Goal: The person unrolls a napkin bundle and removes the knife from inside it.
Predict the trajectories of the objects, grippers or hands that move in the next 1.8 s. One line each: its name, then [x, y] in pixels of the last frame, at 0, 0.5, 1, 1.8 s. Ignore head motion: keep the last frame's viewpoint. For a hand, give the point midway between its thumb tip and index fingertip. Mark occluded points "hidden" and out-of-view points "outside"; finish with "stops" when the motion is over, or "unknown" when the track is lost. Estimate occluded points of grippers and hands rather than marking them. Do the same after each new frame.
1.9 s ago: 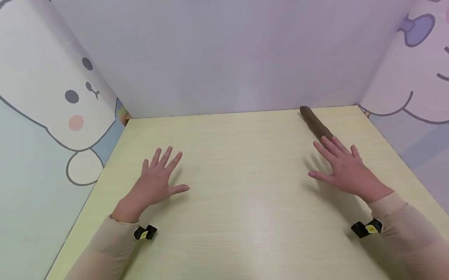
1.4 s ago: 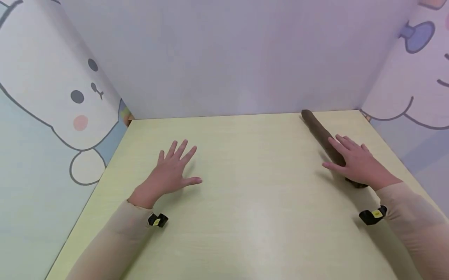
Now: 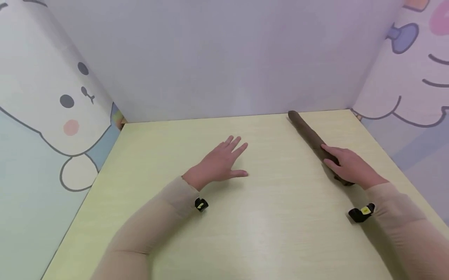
brown rolled cloth napkin: [319, 146] [308, 145] [295, 144] [290, 144]
left hand: [248, 160] [277, 151] [290, 146] [291, 144]
right hand: [327, 153] [318, 154] [307, 155] [310, 156]

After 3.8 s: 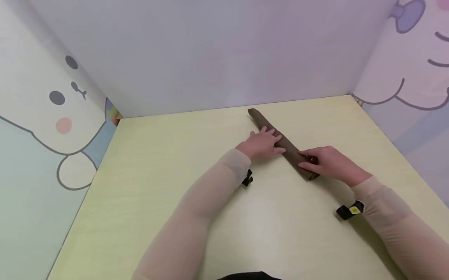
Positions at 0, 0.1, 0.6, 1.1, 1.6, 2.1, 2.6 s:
brown rolled cloth napkin: [282, 142] [280, 143] [272, 146] [263, 147] [252, 151] stops
right hand: [302, 162] [300, 163] [290, 167] [278, 170] [265, 174] [265, 162] [250, 140]

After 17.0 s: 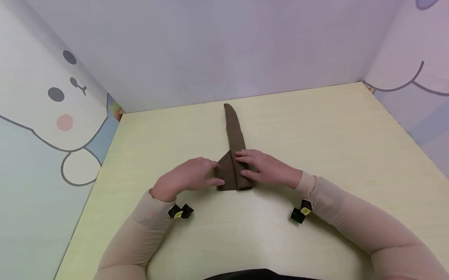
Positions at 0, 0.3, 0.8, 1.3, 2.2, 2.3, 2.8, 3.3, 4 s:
left hand: [221, 179] [219, 179] [210, 186] [204, 185] [218, 175] [221, 173] [229, 173] unknown

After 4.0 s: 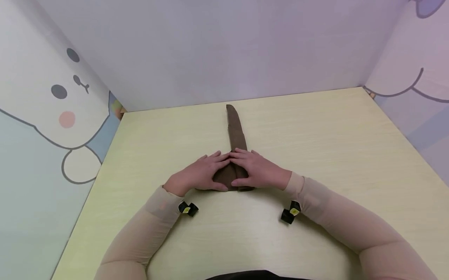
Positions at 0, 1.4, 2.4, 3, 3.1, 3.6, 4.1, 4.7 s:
right hand: [230, 172] [240, 171] [245, 170] [247, 169] stops

